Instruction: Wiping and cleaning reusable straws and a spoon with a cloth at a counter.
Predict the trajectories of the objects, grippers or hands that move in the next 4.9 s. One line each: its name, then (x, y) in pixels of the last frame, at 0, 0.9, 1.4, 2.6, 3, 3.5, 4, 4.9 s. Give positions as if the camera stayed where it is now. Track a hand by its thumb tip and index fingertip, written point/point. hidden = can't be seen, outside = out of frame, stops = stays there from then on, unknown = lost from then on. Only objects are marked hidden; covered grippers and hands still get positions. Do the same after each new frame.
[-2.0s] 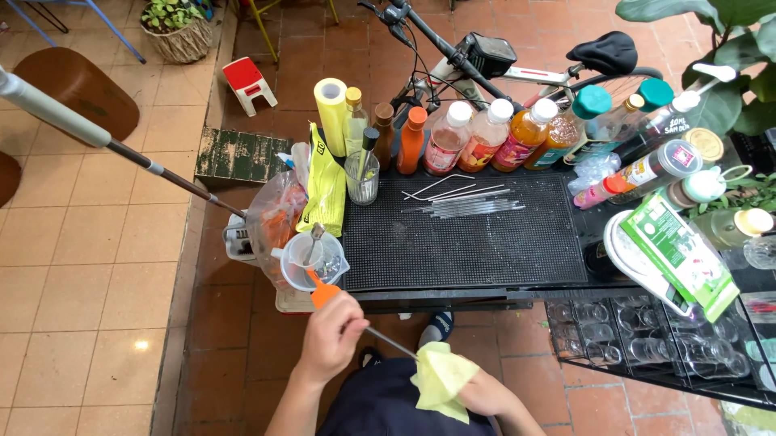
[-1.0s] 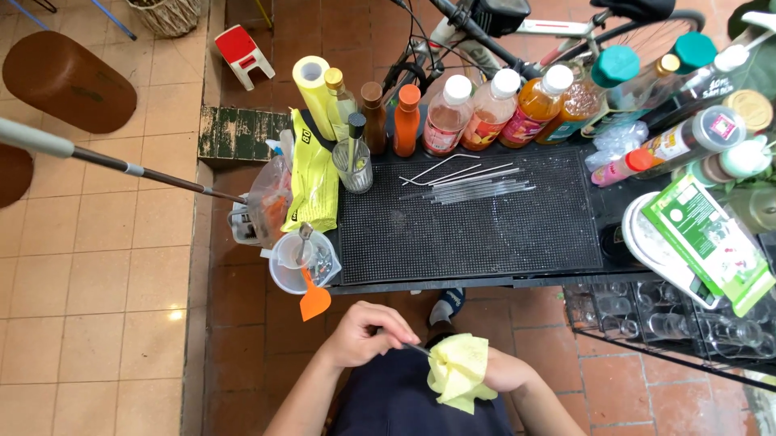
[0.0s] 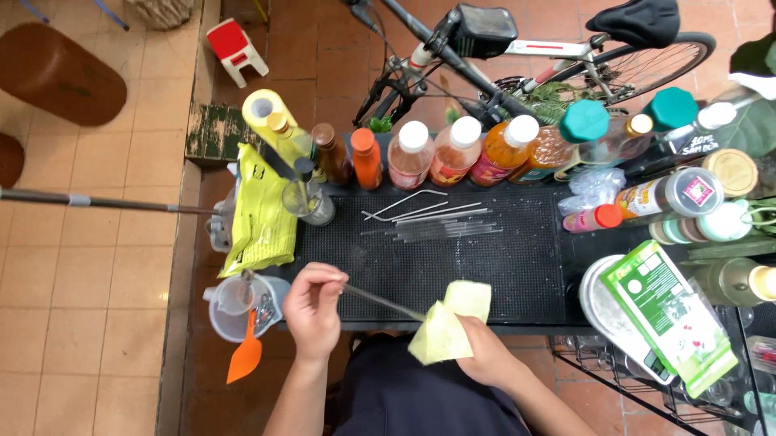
yellow cleaning cloth: (446, 327) (472, 320) (468, 291) (467, 327) (475, 327) (524, 274) (504, 297) (481, 358)
clear glass straw: (386, 304) (412, 278) (426, 264) (435, 301) (467, 313) (510, 329) (508, 297) (449, 312)
left hand: (340, 280)/(338, 281) (462, 296)/(458, 293) (405, 247)/(397, 254) (415, 285)/(416, 286) (464, 302)/(466, 296) (461, 295)/(466, 267) (436, 283)/(443, 272) (463, 302)/(480, 292)
right hand: (447, 344)/(436, 332) (470, 312)/(455, 310) (462, 298)/(459, 278) (468, 324)/(452, 321) (473, 321)/(456, 310) (572, 245)/(544, 235) (527, 276)/(507, 264) (475, 366)/(462, 353)

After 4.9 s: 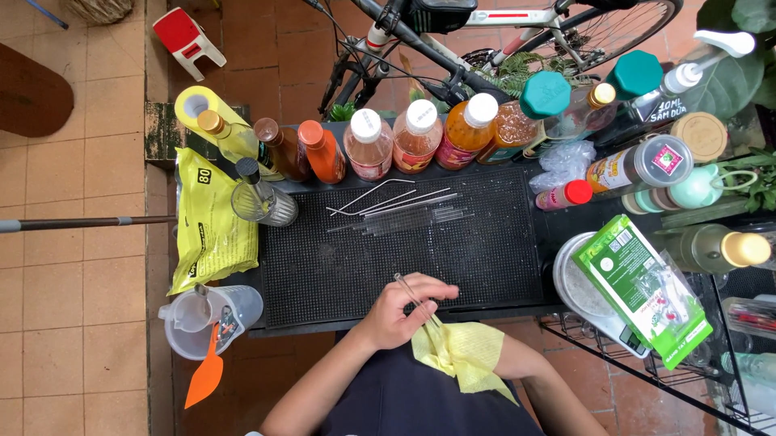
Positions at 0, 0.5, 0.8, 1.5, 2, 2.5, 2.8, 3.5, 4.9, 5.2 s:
yellow cleaning cloth: (463, 352) (461, 346) (473, 337) (461, 250) (455, 284) (440, 339) (441, 362) (447, 283) (502, 283) (470, 292)
clear glass straw: (424, 311) (419, 295) (366, 262) (441, 313) (447, 310) (414, 294) (400, 312) hidden (423, 297) (432, 303)
left hand: (433, 302)/(450, 290) (432, 313)/(439, 310) (370, 267)/(380, 262) (444, 314)/(456, 312) (444, 354)/(456, 348) (403, 274)/(418, 265) (418, 335)/(426, 331) (431, 301)/(438, 304) (379, 317)/(382, 305) (359, 326)/(367, 318)
right hand: (457, 361)/(444, 348) (458, 351)/(446, 328) (461, 338)/(452, 323) (462, 241)/(434, 227) (473, 298)/(460, 261) (430, 351)/(421, 342) (442, 376)/(431, 368) (438, 306)/(444, 263) (512, 281)/(515, 253) (498, 301)/(488, 270)

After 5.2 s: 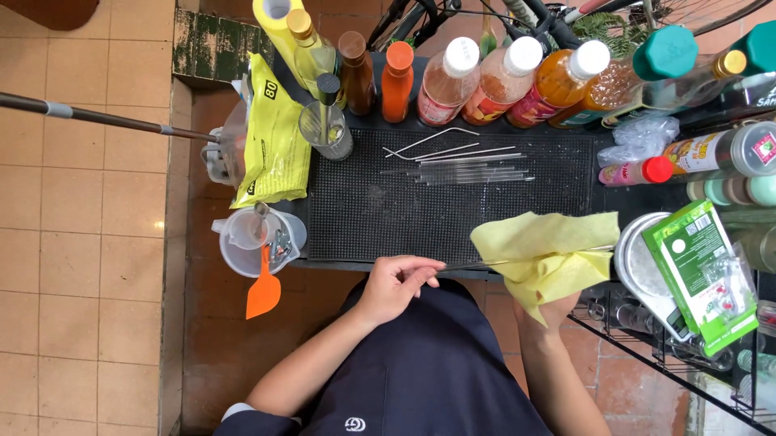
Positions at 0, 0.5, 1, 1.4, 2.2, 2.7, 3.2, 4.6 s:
yellow cleaning cloth: (546, 256) (442, 294) (550, 294) (585, 358) (403, 344) (551, 318) (576, 308) (482, 236)
clear glass straw: (509, 259) (512, 281) (499, 292) (493, 335) (494, 331) (477, 298) (499, 291) (449, 192)
left hand: (432, 272)/(442, 265) (442, 306)/(445, 298) (434, 313)/(434, 302) (430, 333)/(434, 342) (399, 334)/(410, 329) (409, 320)/(411, 313) (446, 289)/(458, 292) (482, 180)/(487, 176)
right hand: (579, 267)/(568, 236) (448, 303)/(444, 289) (579, 303)/(576, 274) (527, 310)/(516, 277) (396, 346)/(397, 328) (473, 304)/(469, 284) (487, 286)/(487, 260) (484, 232)/(476, 232)

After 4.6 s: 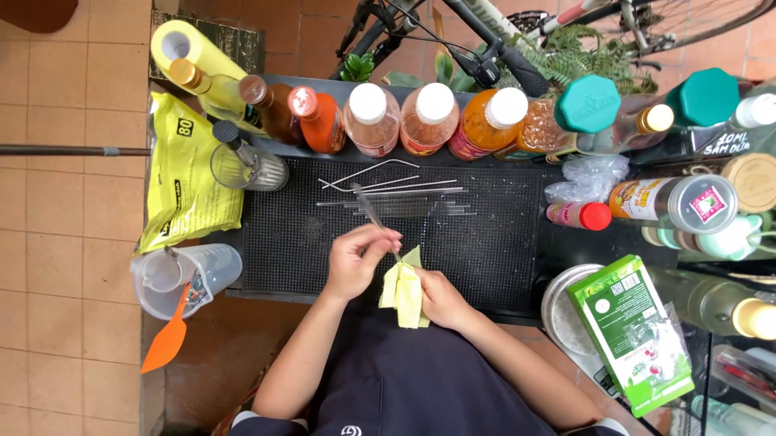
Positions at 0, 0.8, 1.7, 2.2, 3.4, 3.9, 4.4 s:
yellow cleaning cloth: (404, 289) (430, 278) (430, 263) (429, 278) (351, 363) (341, 389) (352, 399)
clear glass straw: (383, 233) (388, 173) (396, 180) stops
long metal spoon: hidden hidden (249, 170) (217, 181) (310, 334) (331, 377) hidden
left hand: (390, 243)/(397, 238) (385, 176)/(388, 166) (250, 178)/(237, 165) (203, 184)/(204, 175) (279, 335)/(269, 339) (304, 402)/(302, 391) (300, 433)/(301, 419)
right hand: (405, 286)/(398, 284) (438, 284)/(425, 284) (449, 262)/(434, 257) (441, 278)/(429, 272) (348, 361)/(339, 346) (335, 383)/(331, 371) (351, 398)/(347, 383)

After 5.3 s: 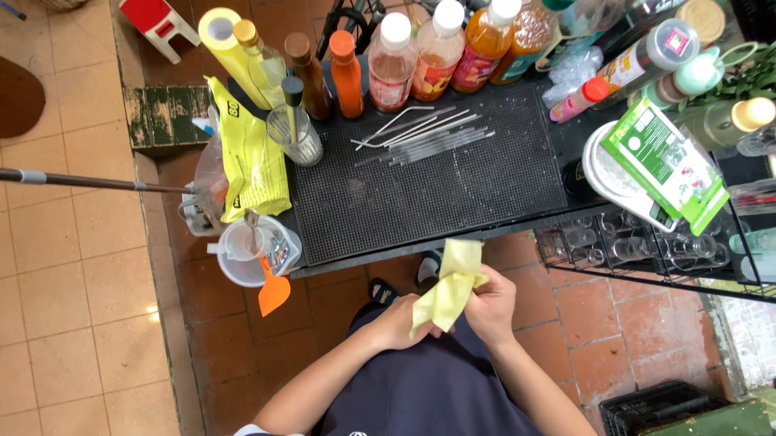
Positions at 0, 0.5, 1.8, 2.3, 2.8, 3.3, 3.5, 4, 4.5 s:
yellow cleaning cloth: (449, 291) (470, 261) (490, 169) (453, 167) (415, 170) (380, 209) (368, 209) (366, 201) (384, 196)
long metal spoon: hidden hidden (457, 187) (435, 194) hidden hidden hidden hidden hidden
left hand: (440, 317)/(447, 325) (448, 288)/(436, 302) (445, 185)/(443, 204) (438, 194)/(429, 219) (388, 203)/(383, 212) (378, 218)/(374, 209) (379, 219)/(374, 207) (376, 214)/(374, 199) (375, 217)/(377, 215)
right hand: (455, 279)/(453, 268) (478, 256)/(480, 240) (490, 166)/(482, 157) (456, 159)/(443, 159) (409, 178)/(409, 169) (378, 228)/(371, 214) (365, 228)/(354, 214) (362, 210)/(357, 199) (385, 201)/(379, 183)

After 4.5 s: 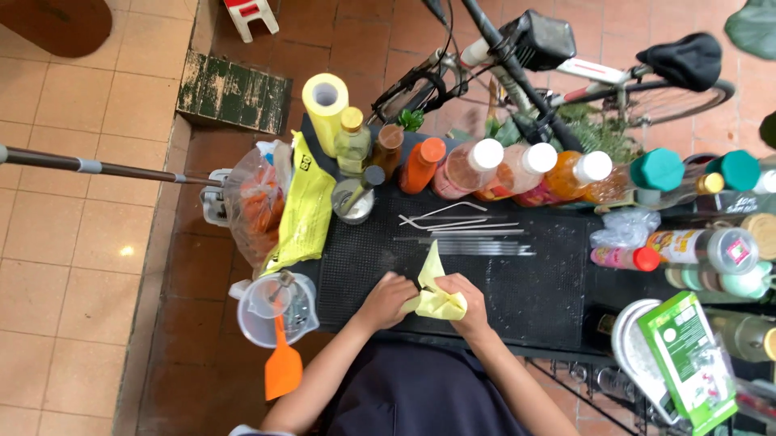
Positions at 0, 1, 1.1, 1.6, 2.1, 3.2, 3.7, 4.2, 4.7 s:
yellow cleaning cloth: (435, 294) (555, 285) (543, 290) (579, 321) (558, 321) (548, 270) (540, 295) (542, 308) (551, 329)
long metal spoon: hidden (525, 299) (523, 295) (566, 334) (531, 318) (519, 280) (521, 304) (518, 322) (523, 325)
left hand: (413, 299)/(415, 297) (543, 319)/(542, 347) (544, 315)/(547, 350) (551, 346)/(552, 389) (528, 345)/(506, 369) (525, 285)/(504, 290) (532, 308)/(509, 332) (509, 338)/(500, 354) (511, 335)/(507, 344)
right hand: (433, 298)/(435, 281) (546, 288)/(557, 271) (560, 286)/(535, 274) (589, 326)/(557, 285) (550, 324)/(546, 290) (542, 275)/(543, 263) (526, 296)/(527, 278) (532, 315)/(536, 291) (562, 321)/(549, 294)

